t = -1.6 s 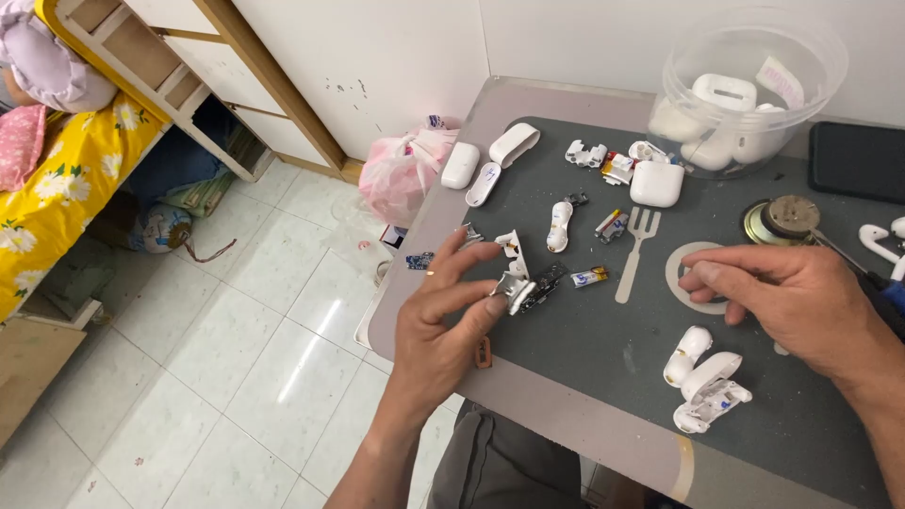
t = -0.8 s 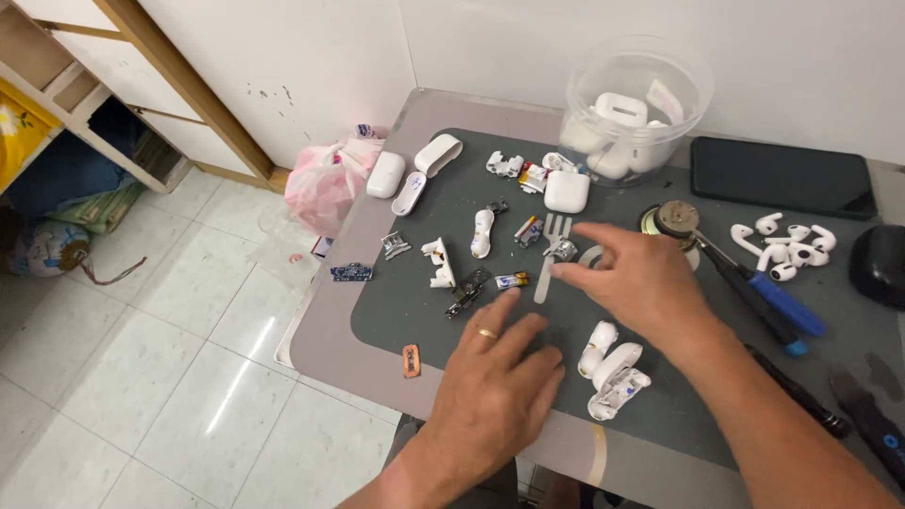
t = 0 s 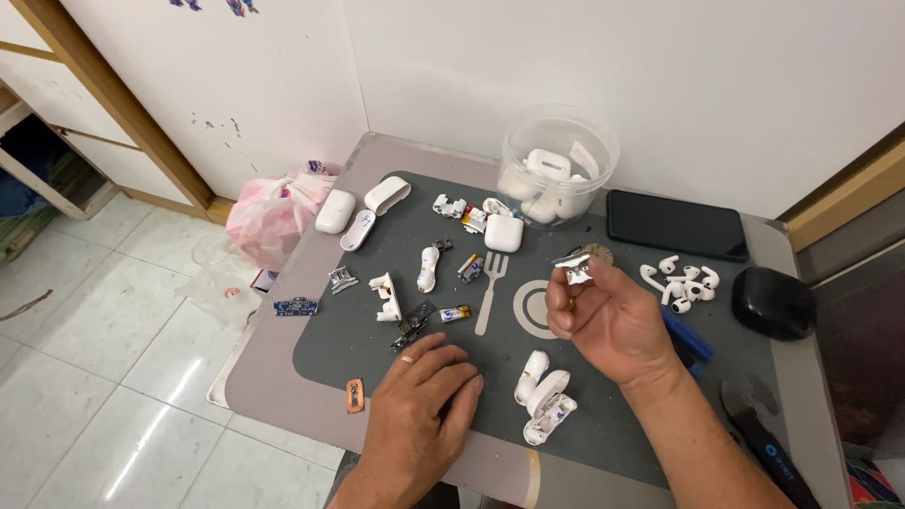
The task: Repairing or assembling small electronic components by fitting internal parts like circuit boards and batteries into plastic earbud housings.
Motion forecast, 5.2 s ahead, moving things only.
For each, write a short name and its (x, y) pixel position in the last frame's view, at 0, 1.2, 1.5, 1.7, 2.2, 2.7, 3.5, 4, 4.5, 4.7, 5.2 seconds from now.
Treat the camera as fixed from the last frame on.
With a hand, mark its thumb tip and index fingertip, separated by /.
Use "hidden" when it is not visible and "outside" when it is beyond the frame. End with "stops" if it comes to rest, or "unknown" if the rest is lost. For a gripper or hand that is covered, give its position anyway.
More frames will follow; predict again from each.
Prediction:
silver metal case hinge: (574, 269) (502, 309) (503, 311) (504, 312) (504, 313) (361, 338) (343, 344) stops
silver metal case hinge: (342, 280) (342, 280) (342, 280) (342, 280) (342, 280) (342, 280) (333, 265) (516, 322) (518, 322) (517, 323) (505, 317)
left hand: (478, 376)/(479, 373) (496, 323)/(502, 313) (492, 324)/(510, 314) (491, 324)/(510, 317) (493, 330)/(505, 318) (352, 341)/(345, 402) (329, 275)/(328, 274) (510, 332)/(526, 338) (501, 336)/(524, 337) (502, 333)/(525, 325) (489, 327)/(512, 306)
right hand: (596, 260)/(558, 280) (521, 314)/(513, 313) (514, 330)/(509, 302) (513, 331)/(507, 306) (519, 331)/(511, 303) (520, 312)/(513, 307) (516, 311)/(513, 299) (522, 306)/(515, 312) (515, 306)/(511, 293) (517, 309)/(513, 291) (516, 335)/(517, 297)

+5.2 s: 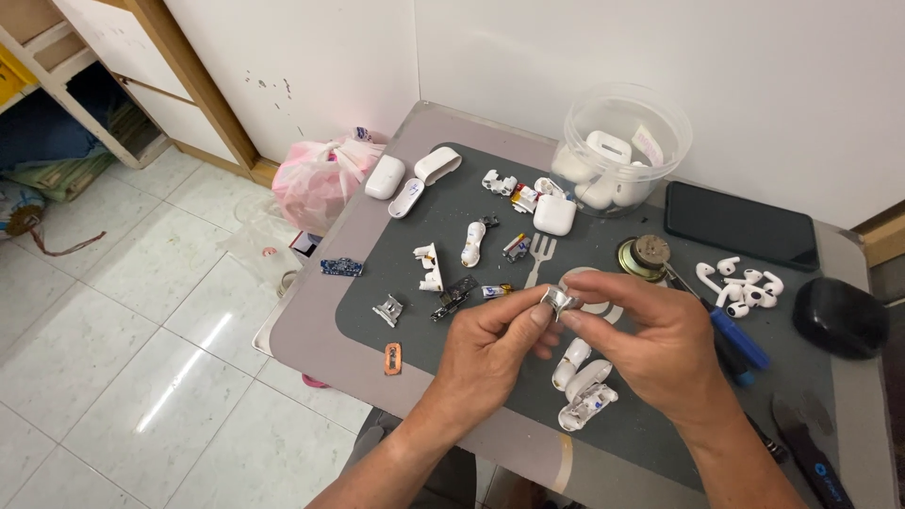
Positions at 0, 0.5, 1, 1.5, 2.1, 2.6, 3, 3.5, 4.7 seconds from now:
silver metal case hinge: (557, 301) (560, 299) (556, 298) (588, 322) (594, 326) stops
blue circuit board: (341, 267) (341, 267) (341, 267) (341, 267) (342, 267) (368, 291) (372, 288) (504, 330) (527, 313)
left hand: (546, 308)/(569, 290) (547, 311)/(562, 286) (544, 305)/(562, 297) (577, 322)/(573, 300) (334, 284)/(334, 250) (351, 315)/(352, 294) (367, 297)/(368, 290) (498, 342)/(495, 311) (502, 358)/(506, 355)
right hand: (568, 320)/(573, 282) (572, 320)/(578, 283) (568, 314)/(572, 282) (612, 262)/(605, 251) (593, 270)/(591, 268) (594, 276)/(588, 269) (593, 276)/(586, 270) (582, 287)/(581, 272) (549, 331)/(546, 314)

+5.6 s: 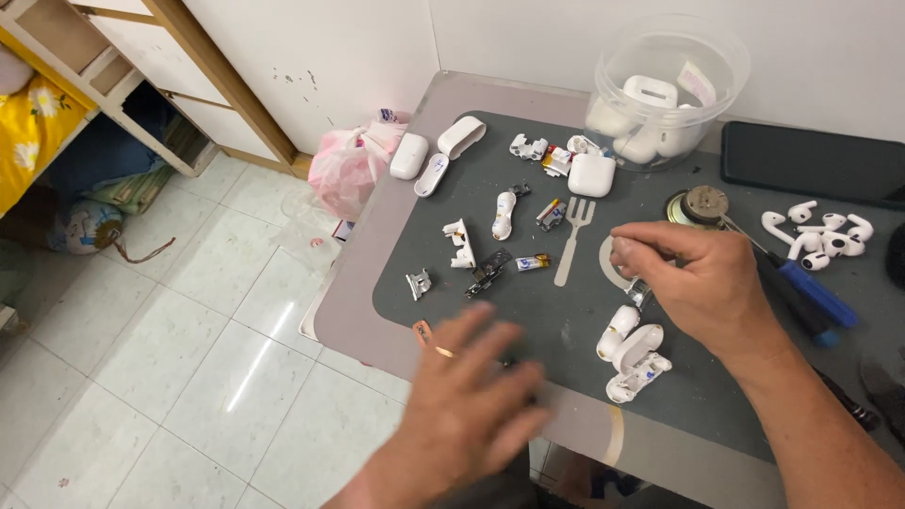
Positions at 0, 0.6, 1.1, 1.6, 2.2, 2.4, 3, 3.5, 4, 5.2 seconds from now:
black circuit board: (484, 280) (484, 280) (484, 280) (484, 280) (484, 280) (484, 280) (484, 280) (480, 279) (482, 264) (504, 296)
white plastic inner frame: (460, 245) (460, 245) (460, 245) (450, 232) (451, 239) (448, 232) (444, 244) stops
left hand: (548, 410)/(536, 373) (518, 265)/(521, 254) (454, 219)/(434, 197) (460, 217)/(454, 216) (454, 214)/(419, 239) (449, 253)/(441, 238) (427, 254)/(433, 213) (478, 286)/(480, 288) (477, 279)/(483, 282) (511, 325)/(509, 275)
right hand: (625, 247)/(611, 242) (647, 229)/(638, 219) (642, 226)/(632, 224) (638, 231)/(632, 222) stops

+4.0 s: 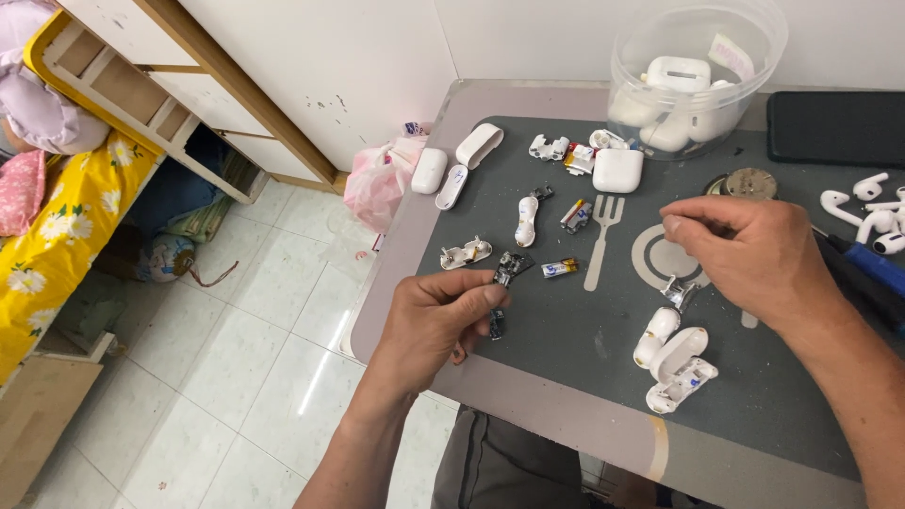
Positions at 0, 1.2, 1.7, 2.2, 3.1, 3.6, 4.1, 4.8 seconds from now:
black circuit board: (506, 271) (530, 304) (533, 304) (534, 306) (536, 312) (529, 309) (389, 256) (518, 320)
left hand: (499, 289)/(507, 290) (538, 333)/(533, 281) (511, 295)/(530, 290) (517, 300)/(540, 294) (521, 308)/(541, 301) (514, 303)/(531, 293) (390, 271)/(384, 246) (502, 335)/(495, 308)

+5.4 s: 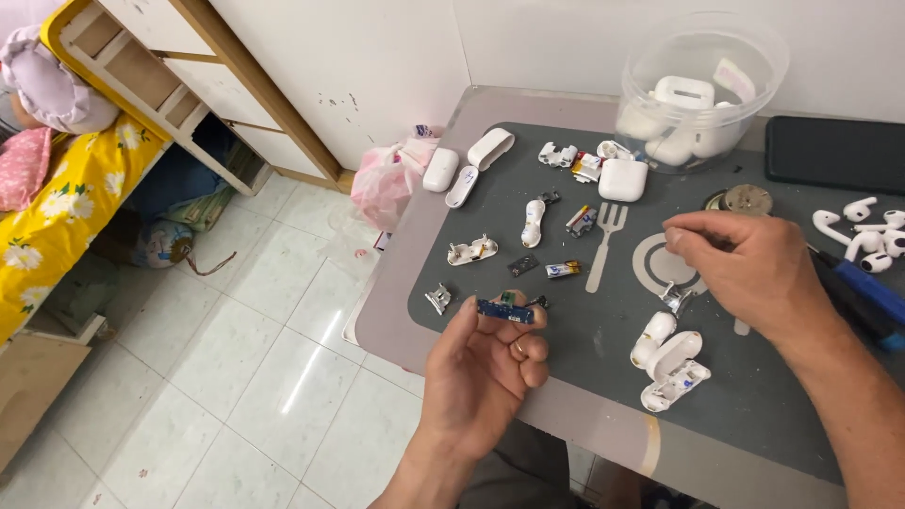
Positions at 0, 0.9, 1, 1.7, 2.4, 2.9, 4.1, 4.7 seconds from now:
blue circuit board: (505, 311) (494, 292) (490, 293) (481, 286) stops
black circuit board: (540, 303) (540, 303) (540, 303) (565, 313) hidden hidden (610, 307) (596, 307)
left hand: (474, 301)/(524, 303) (509, 307)/(499, 285) (504, 306)/(488, 275) (542, 324)/(552, 307) (558, 276)/(573, 261) (549, 282)/(558, 254) (576, 330)/(586, 329) (564, 320)/(577, 309)

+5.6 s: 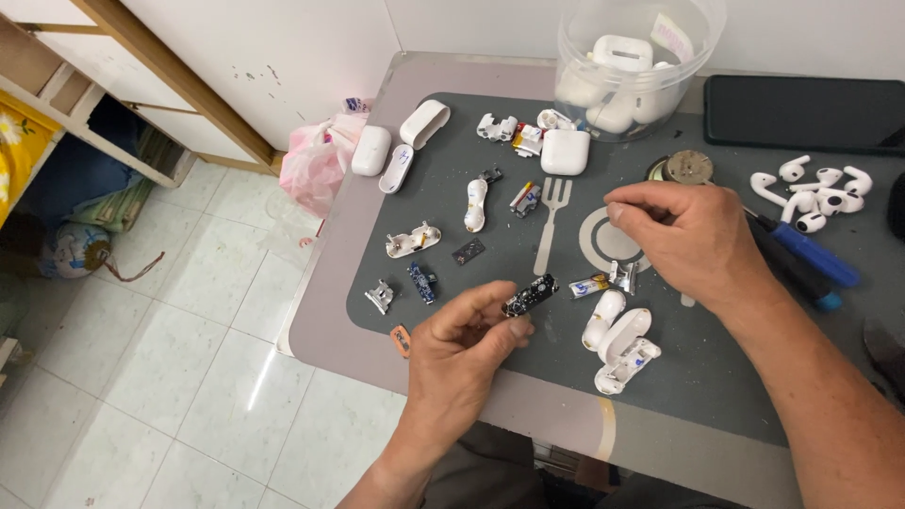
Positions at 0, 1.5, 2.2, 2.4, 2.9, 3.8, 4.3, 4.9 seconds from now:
black circuit board: (530, 296) (525, 293) (556, 308) (553, 308) (552, 303) (532, 313) stops
white earbud holder insert with gold contacts: (602, 320) (602, 320) (602, 320) (602, 320) (602, 320) (609, 290) stops
white oval case lid shell: (625, 334) (625, 334) (625, 334) (625, 334) (625, 334) (668, 322) (669, 310) (669, 310)
white lid liner with blue mark: (628, 365) (628, 365) (628, 365) (628, 365) (628, 365) (661, 354) (638, 387) (636, 389)
left hand: (524, 325)/(513, 287) (500, 314)/(506, 291) (552, 339)/(554, 329) (545, 331)/(550, 322) (548, 330)/(553, 308) (628, 364)/(651, 319) (592, 381)/(622, 367) (608, 380)/(618, 364)
right hand: (616, 211)/(609, 206) (607, 216)/(600, 212) (612, 219)/(604, 215) (616, 218)/(608, 213) (624, 222)/(609, 221) (658, 352)/(659, 348) (653, 375)/(653, 346) (638, 397)/(637, 367)

